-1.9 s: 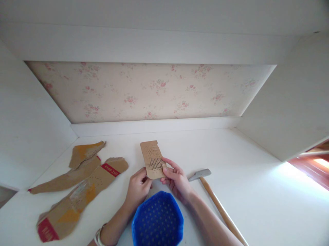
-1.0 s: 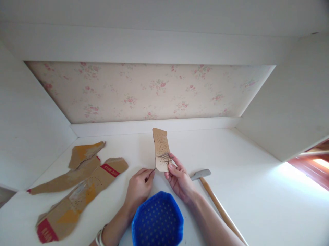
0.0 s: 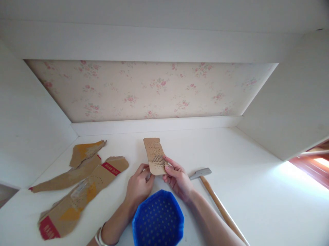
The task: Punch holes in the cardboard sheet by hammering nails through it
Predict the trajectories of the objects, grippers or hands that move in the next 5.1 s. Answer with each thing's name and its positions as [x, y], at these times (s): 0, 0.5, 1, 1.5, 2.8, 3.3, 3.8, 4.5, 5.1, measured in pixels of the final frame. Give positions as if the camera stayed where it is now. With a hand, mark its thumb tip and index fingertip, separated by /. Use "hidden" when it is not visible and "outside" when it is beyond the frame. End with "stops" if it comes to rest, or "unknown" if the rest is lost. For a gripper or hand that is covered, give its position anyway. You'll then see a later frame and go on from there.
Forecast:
perforated cardboard sheet: [155, 156] [149, 162] [154, 156] [160, 151] [157, 155] [154, 159] [154, 161] [155, 160] [154, 158]
bunch of metal nails: [158, 161] [153, 165] [157, 161] [163, 156] [159, 158] [155, 161] [154, 164] [154, 164] [154, 160]
left hand: [153, 172]/[156, 172] [155, 177]/[160, 175] [152, 173]/[158, 172] [149, 172]/[153, 168] [149, 167]/[152, 164] [150, 165]/[149, 159] [152, 166]/[154, 165] [152, 166]/[153, 170] [151, 171]/[151, 165]
right hand: [165, 167]/[163, 157] [162, 170]/[158, 162] [165, 169]/[162, 157] [168, 164]/[167, 154] [166, 166]/[163, 157] [163, 169]/[160, 162] [162, 169]/[159, 165] [163, 169]/[159, 161] [165, 167]/[161, 160]

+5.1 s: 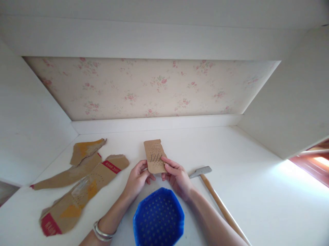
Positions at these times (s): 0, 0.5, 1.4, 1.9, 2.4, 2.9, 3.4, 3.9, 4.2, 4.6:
perforated cardboard sheet: [155, 156] [155, 157] [155, 157] [150, 160] [150, 159] [151, 163] [155, 165] stops
bunch of metal nails: [155, 159] [155, 159] [155, 159] [152, 164] [151, 164] [152, 162] [155, 169] stops
left hand: [152, 169]/[152, 163] [149, 171]/[154, 170] [150, 172]/[153, 169] [151, 174]/[155, 173] [151, 176]/[155, 173] [153, 175]/[157, 175] [158, 179]/[163, 176] [159, 178]/[165, 182] [158, 179]/[165, 183] [160, 181]/[167, 180]
right hand: [165, 165]/[161, 158] [164, 166]/[160, 159] [165, 166]/[161, 159] [161, 170]/[157, 163] [161, 171]/[157, 163] [160, 170]/[156, 162] [158, 170]/[155, 174] [159, 170]/[154, 173] [158, 172]/[154, 175] [158, 170]/[157, 179]

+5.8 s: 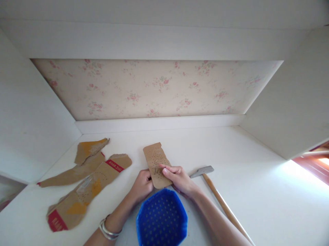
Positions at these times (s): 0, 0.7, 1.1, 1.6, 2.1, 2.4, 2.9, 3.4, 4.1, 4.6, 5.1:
perforated cardboard sheet: [157, 165] [157, 165] [156, 161] [165, 156] [167, 156] [166, 156] [166, 156] [164, 157] stops
bunch of metal nails: [158, 171] [157, 171] [156, 168] [156, 166] [155, 164] [155, 166] stops
left hand: [160, 178]/[168, 180] [162, 180]/[168, 178] [162, 176]/[168, 180] [159, 172]/[165, 175] [149, 166]/[152, 166] [150, 168]/[152, 164] [155, 170]/[158, 167] [152, 167]/[156, 164] [156, 168]/[160, 168] [154, 166]/[152, 158] [157, 170]/[162, 173]
right hand: [162, 170]/[156, 169] [161, 171]/[156, 170] [162, 172]/[158, 159] [170, 168]/[167, 153] [172, 163]/[170, 151] [171, 163]/[169, 152] [171, 163]/[169, 151] [167, 164]/[169, 150] [165, 167]/[167, 151] stops

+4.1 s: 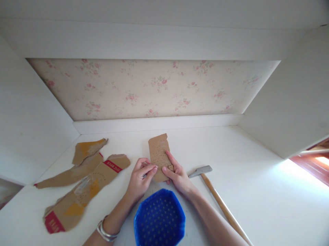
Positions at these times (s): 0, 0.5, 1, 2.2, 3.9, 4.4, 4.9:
perforated cardboard sheet: [161, 157] [161, 157] [160, 158] [170, 144] [166, 148] stops
blue plastic basket: [160, 219] [160, 219] [160, 219] [160, 219] [160, 219] [162, 229] outside
left hand: [154, 169]/[158, 168] [152, 166]/[150, 158] [155, 170]/[160, 173] [149, 171]/[152, 167] [144, 173]/[148, 173] unknown
right hand: [163, 167]/[165, 151] [166, 164]/[167, 150] [165, 166]/[165, 151] [167, 149]/[169, 143] unknown

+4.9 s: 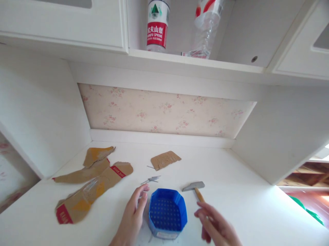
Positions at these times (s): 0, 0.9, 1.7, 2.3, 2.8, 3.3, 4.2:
perforated cardboard sheet: [166, 160] [170, 160] [183, 181] [168, 198] [166, 206] [165, 207] [170, 206]
left hand: [145, 192]/[149, 186] [145, 194]/[148, 192] [138, 204]/[144, 191] [141, 202]/[147, 202] [149, 201]/[148, 211] [148, 199]/[146, 211] [145, 196]/[139, 226]

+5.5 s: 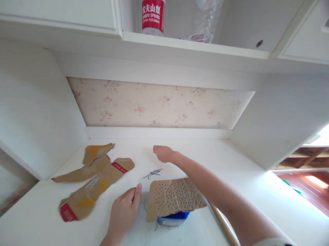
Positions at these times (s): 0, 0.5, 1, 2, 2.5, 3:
single metal nail: hidden [202, 191] [187, 191] [189, 190] stops
left hand: [141, 187]/[140, 201] [163, 181]/[163, 193] [179, 177]/[183, 191] [188, 188]/[188, 192] stops
right hand: [154, 157]/[153, 152] [204, 187]/[201, 186] [191, 196]/[186, 193] [202, 190]/[199, 183] [204, 191]/[201, 185] [201, 192]/[198, 186]

